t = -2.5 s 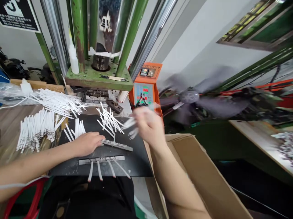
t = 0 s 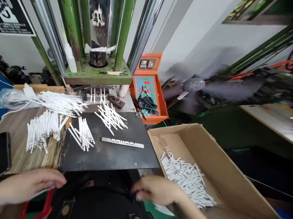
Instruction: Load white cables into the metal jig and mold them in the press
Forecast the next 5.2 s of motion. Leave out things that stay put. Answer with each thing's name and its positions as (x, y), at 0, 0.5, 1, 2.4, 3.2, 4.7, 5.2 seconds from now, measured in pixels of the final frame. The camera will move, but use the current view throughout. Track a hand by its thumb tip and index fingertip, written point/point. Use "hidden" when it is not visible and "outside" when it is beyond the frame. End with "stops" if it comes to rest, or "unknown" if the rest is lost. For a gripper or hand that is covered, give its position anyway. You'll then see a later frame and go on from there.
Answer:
slotted metal jig bar: (123, 143) (123, 143) (123, 143) (123, 143) (109, 156) stops
set of four white cables: hidden hidden hidden (94, 140) (120, 147) (114, 164) (113, 163)
small bunch of loose white cables: (83, 134) (83, 134) (83, 134) (73, 137) (78, 133) stops
right hand: (133, 187)/(127, 189) (136, 165)/(132, 161) (133, 171)/(131, 167) (112, 141)/(110, 143) (115, 150)/(114, 152) (119, 156)/(114, 159) (116, 157)/(111, 154)

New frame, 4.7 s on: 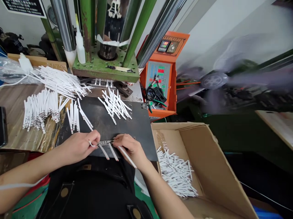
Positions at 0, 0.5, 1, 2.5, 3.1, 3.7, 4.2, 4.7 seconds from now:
slotted metal jig bar: (106, 143) (105, 144) (101, 143) (101, 143) (101, 143) (104, 141) (101, 78) (101, 78)
slotted metal jig bar: (103, 83) (103, 83) (103, 83) (106, 83) (117, 130) stops
set of four white cables: (103, 83) (103, 83) (103, 83) (107, 86) (117, 108) hidden hidden hidden
set of four white cables: (113, 152) (111, 150) (108, 151) (108, 151) (108, 151) (107, 142) (101, 79) (102, 79)
left hand: (95, 145)/(95, 144) (94, 144)/(94, 146) (80, 127)/(88, 118) (95, 85)/(97, 83) (102, 126)/(105, 123) (83, 143)/(84, 142) unknown
right hand: (118, 145)/(113, 146) (114, 144)/(109, 141) (106, 131)/(98, 124) (117, 83)/(116, 83) (112, 107)/(116, 103) (124, 142)/(118, 137) (117, 70)/(114, 66) (113, 74)/(108, 69)

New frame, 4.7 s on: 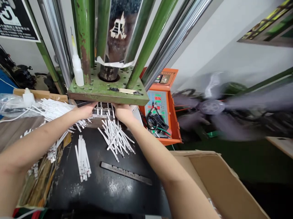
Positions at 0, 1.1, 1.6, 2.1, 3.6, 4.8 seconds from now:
slotted metal jig bar: (103, 109) (102, 121) stops
slotted metal jig bar: (126, 173) (126, 173) (126, 173) (126, 173) (109, 196) (99, 193)
set of four white cables: (104, 111) (102, 123) stops
set of four white cables: hidden hidden hidden hidden (125, 190) outside
right hand: (115, 104)/(110, 100) (141, 202)/(138, 199) (142, 200)/(139, 191) (135, 201)/(131, 186) (119, 188)/(118, 187) (121, 209)/(112, 207)

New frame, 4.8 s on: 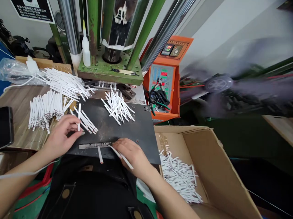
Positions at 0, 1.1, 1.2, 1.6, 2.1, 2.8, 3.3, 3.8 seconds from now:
slotted metal jig bar: (107, 85) (107, 85) (107, 85) (107, 85) (107, 85) (105, 78) (108, 76) (122, 133)
set of four white cables: (107, 85) (107, 85) (107, 85) (107, 85) (107, 85) (105, 78) (107, 78) (147, 96)
set of four white cables: (112, 153) (104, 157) stops
left hand: (83, 131)/(82, 124) (78, 135)/(79, 124) (81, 134)/(85, 123) (74, 115)/(66, 105) (78, 127)/(81, 110) unknown
right hand: (117, 151)/(111, 150) (107, 137)/(99, 128) (97, 136)/(89, 123) (90, 136)/(84, 125) (91, 134)/(88, 121) (122, 73)/(119, 67) (123, 80)/(120, 78) (134, 94)/(134, 102)

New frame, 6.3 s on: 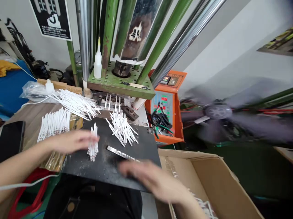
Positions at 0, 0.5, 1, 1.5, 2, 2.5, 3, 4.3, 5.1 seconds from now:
slotted metal jig bar: (124, 156) (124, 156) (124, 156) (124, 158) (111, 166) (111, 166) (111, 166) (118, 165) (120, 165)
set of four white cables: hidden hidden hidden hidden hidden (101, 135) (101, 137) (119, 177) (127, 175)
small bunch of loose white cables: (93, 142) (93, 142) (93, 142) (93, 142) (91, 138) (89, 137) (92, 138) stops
left hand: (90, 141)/(97, 139) (69, 170)/(67, 176) (69, 172)/(67, 175) (93, 165)/(95, 156) (88, 157)/(89, 153) (95, 150)/(95, 150) (103, 143)/(104, 144) (110, 167)/(114, 169) (109, 163)/(110, 165)
right hand: (132, 168)/(119, 166) (137, 183)/(136, 180) (138, 185)/(136, 182) (130, 163)/(129, 159) (95, 146)/(100, 139) (108, 146)/(108, 145) (107, 148)/(108, 147) (126, 168)/(123, 174) (137, 168)/(132, 170)

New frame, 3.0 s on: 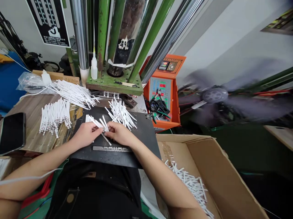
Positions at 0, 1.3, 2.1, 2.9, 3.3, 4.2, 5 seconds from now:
slotted metal jig bar: (112, 149) (117, 148) (119, 148) (113, 148) stops
slotted metal jig bar: (111, 95) (111, 95) (111, 95) (111, 95) (111, 95) (117, 93) (124, 136)
set of four white cables: (101, 124) (118, 158) (126, 156) (120, 158) stops
small bunch of loose white cables: (89, 121) (89, 121) (89, 121) (91, 129) (98, 127) (99, 131) (99, 131)
left hand: (103, 129)/(103, 131) (110, 149)/(113, 151) (109, 146)/(110, 148) (88, 137)/(91, 128) (100, 138)/(99, 128) (103, 93)/(106, 92) (110, 83)/(110, 87)
right hand: (106, 134)/(108, 133) (125, 149)/(122, 155) (135, 148)/(131, 150) (112, 134)/(109, 126) (106, 134)/(102, 126) (133, 97)/(130, 95) unknown

